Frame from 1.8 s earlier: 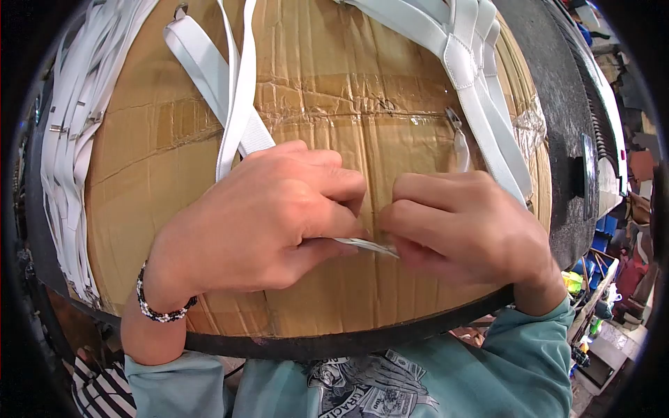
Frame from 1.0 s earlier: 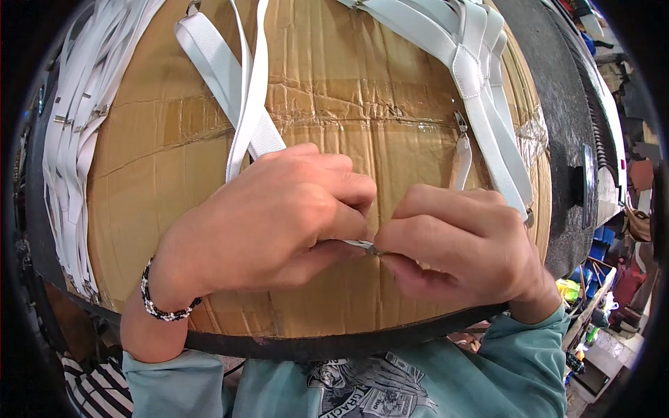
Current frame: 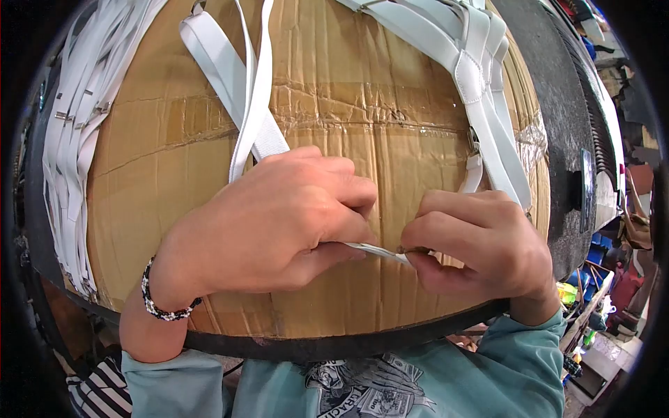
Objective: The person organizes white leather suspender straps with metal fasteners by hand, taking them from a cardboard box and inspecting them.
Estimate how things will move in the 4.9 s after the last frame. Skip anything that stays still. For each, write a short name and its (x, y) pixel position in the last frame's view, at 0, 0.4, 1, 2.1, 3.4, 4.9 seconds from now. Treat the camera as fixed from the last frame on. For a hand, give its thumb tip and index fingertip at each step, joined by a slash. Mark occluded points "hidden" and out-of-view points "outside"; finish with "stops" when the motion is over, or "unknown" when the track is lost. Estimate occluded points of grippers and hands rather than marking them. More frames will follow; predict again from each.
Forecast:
white suspenders with metal clips: (366, 248) (367, 247) (362, 237) (366, 316) (363, 293) (369, 290)
small metal clipper tool: (394, 255) (400, 256) (430, 244) (407, 329) (395, 326) hidden
left hand: (342, 259)/(358, 243) (339, 259)/(359, 245) (351, 254)/(350, 238) (369, 335)/(413, 296) (346, 305)/(325, 298) (335, 307)/(321, 297)
right hand: (421, 255)/(413, 238) (422, 266)/(415, 249) (432, 256)/(432, 239) (404, 330)/(409, 323) (383, 324)/(386, 317) (397, 300)/(397, 297)

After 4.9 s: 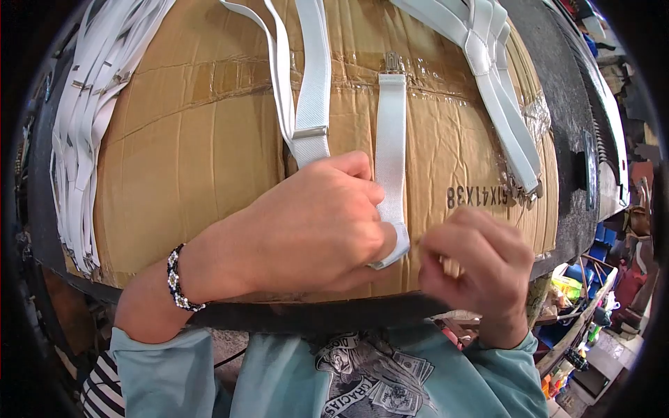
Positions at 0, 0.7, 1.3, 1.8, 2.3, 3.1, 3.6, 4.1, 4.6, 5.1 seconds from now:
white suspenders with metal clips: (397, 242) (394, 235) (389, 232) (386, 237) (383, 235) (384, 236) (395, 232) (400, 230) stops
small metal clipper tool: hidden (406, 269) (404, 267) (436, 239) (426, 230) (444, 225) (437, 251) (422, 253) (408, 254) (393, 255)
left hand: (361, 265)/(349, 249) (351, 263)/(347, 253) (361, 264)/(349, 251) (358, 261)/(344, 249) (357, 253)/(346, 246) (365, 252)/(336, 247) (371, 252)/(347, 247) (359, 255)/(354, 247) (363, 246)/(345, 239) (357, 251)/(348, 241)
right hand: (427, 250)/(431, 239) (402, 266)/(400, 251) (400, 262)/(404, 247) (425, 246)/(427, 232) (423, 239)/(419, 220) (433, 235)/(439, 215) (424, 255)/(433, 239) (414, 260)/(413, 251) (416, 244)/(420, 235) (405, 257)/(407, 249)

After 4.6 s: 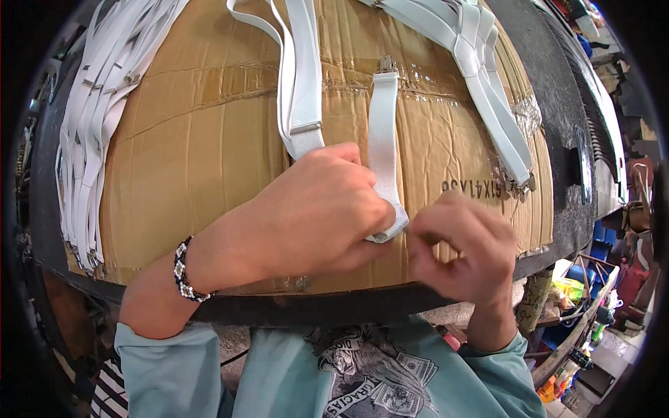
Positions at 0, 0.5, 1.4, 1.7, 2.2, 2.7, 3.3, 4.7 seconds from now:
white suspenders with metal clips: (398, 219) (400, 218) (397, 219) (400, 217) (393, 213) (390, 221) (387, 222) (394, 179)
small metal clipper tool: (406, 239) (393, 241) (421, 241) (394, 238) (384, 242) (460, 195) (459, 210) (437, 223)
left hand: (364, 237)/(346, 229) (358, 242)/(349, 231) (366, 239)/(349, 226) (362, 239)/(349, 229) (362, 242)/(344, 229) (384, 234)/(346, 232) (375, 232)/(346, 230) (366, 220)/(371, 235)
right hand: (414, 232)/(416, 220) (404, 244)/(405, 232) (413, 239)/(416, 228) (399, 238)/(401, 225) (393, 242)/(393, 229) (452, 203)/(465, 191) (447, 215)/(457, 201) (432, 227)/(442, 211)

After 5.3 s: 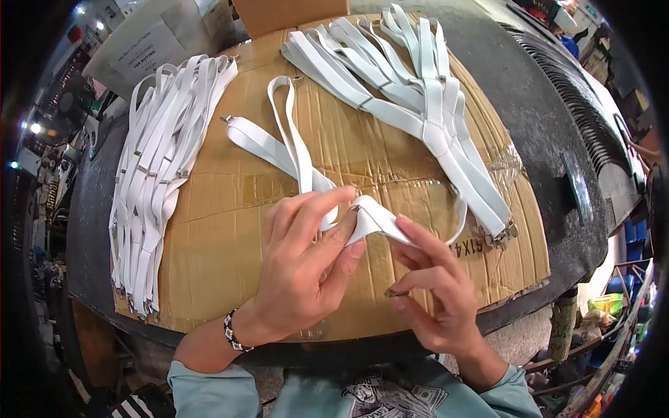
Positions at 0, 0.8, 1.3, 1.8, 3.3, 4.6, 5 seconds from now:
white suspenders with metal clips: (368, 214) (340, 202) (341, 226) (358, 244) (366, 238) (366, 245) (362, 245)
small metal clipper tool: (397, 293) (329, 333) (354, 303) (380, 271) (384, 240) hidden hidden
left hand: (358, 247)/(353, 216) (312, 232)/(334, 207) (318, 239)/(354, 223) (334, 246)/(355, 233) (345, 253)/(355, 237) (345, 261)/(354, 241) (344, 260)/(354, 240)
right hand: (392, 298)/(395, 286) (333, 338)/(336, 333) (356, 322)/(356, 317) (390, 277)/(386, 268) (391, 249)/(386, 232) (390, 251)/(382, 241) (385, 248)/(373, 238)

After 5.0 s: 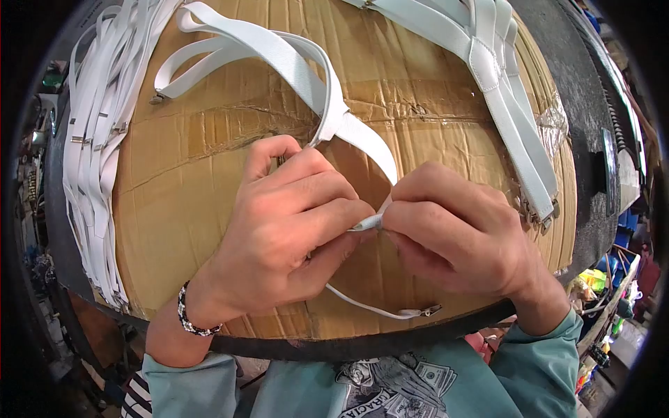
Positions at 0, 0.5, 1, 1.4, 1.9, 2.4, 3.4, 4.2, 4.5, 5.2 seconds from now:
white suspenders with metal clips: (370, 220) (369, 221) (368, 223) (374, 221) (373, 221) (375, 221) (364, 208) stops
small metal clipper tool: hidden hidden hidden (411, 224) (411, 224) (410, 225) (401, 208) (388, 212) stops
left hand: (340, 240)/(357, 214) (343, 238)/(355, 218) (340, 241)/(355, 216) (341, 243)/(355, 219) (343, 242)/(355, 219) (344, 241)/(358, 220) (332, 233)/(354, 203) (331, 227)/(348, 202) stops
right hand: (405, 227)/(392, 220) (403, 230)/(392, 222) (402, 234)/(388, 224) (416, 226)/(405, 214) (417, 229)/(408, 220) (413, 225)/(405, 220) (405, 218)/(401, 199) (388, 225)/(384, 211) (387, 215)/(381, 203) (393, 215)/(381, 208)

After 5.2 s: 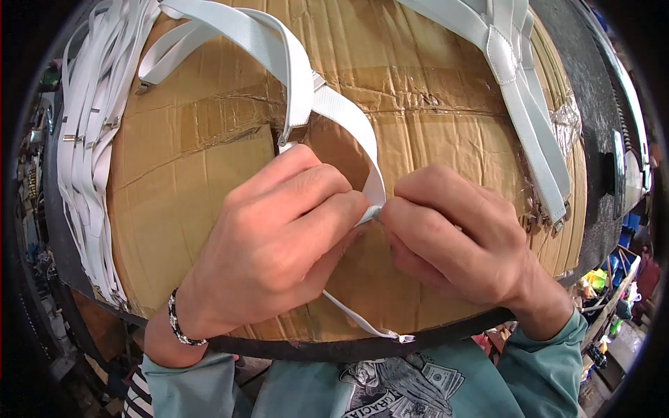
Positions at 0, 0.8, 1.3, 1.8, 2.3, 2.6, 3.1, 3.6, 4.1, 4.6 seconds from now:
small metal clipper tool: (395, 215) (398, 216) (411, 204) (455, 169) (427, 232) (425, 237) (434, 232) (436, 230) (465, 247) (439, 245)
left hand: (336, 226)/(360, 202) (340, 231)/(359, 203) (345, 229)/(358, 207) (337, 228)/(356, 207) (348, 229)/(359, 204) (349, 226)/(361, 207) (337, 243)/(362, 216) (345, 246)/(372, 222) (350, 239)/(364, 219) (358, 237)/(366, 216)
right hand: (402, 216)/(391, 211) (404, 216)/(402, 206) (415, 202)/(407, 185) (459, 149)/(443, 160) (398, 221)/(391, 213) (398, 220)/(392, 213) (405, 230)/(402, 228) (404, 241)/(407, 228) (424, 259)/(448, 250) (409, 230)/(398, 227)

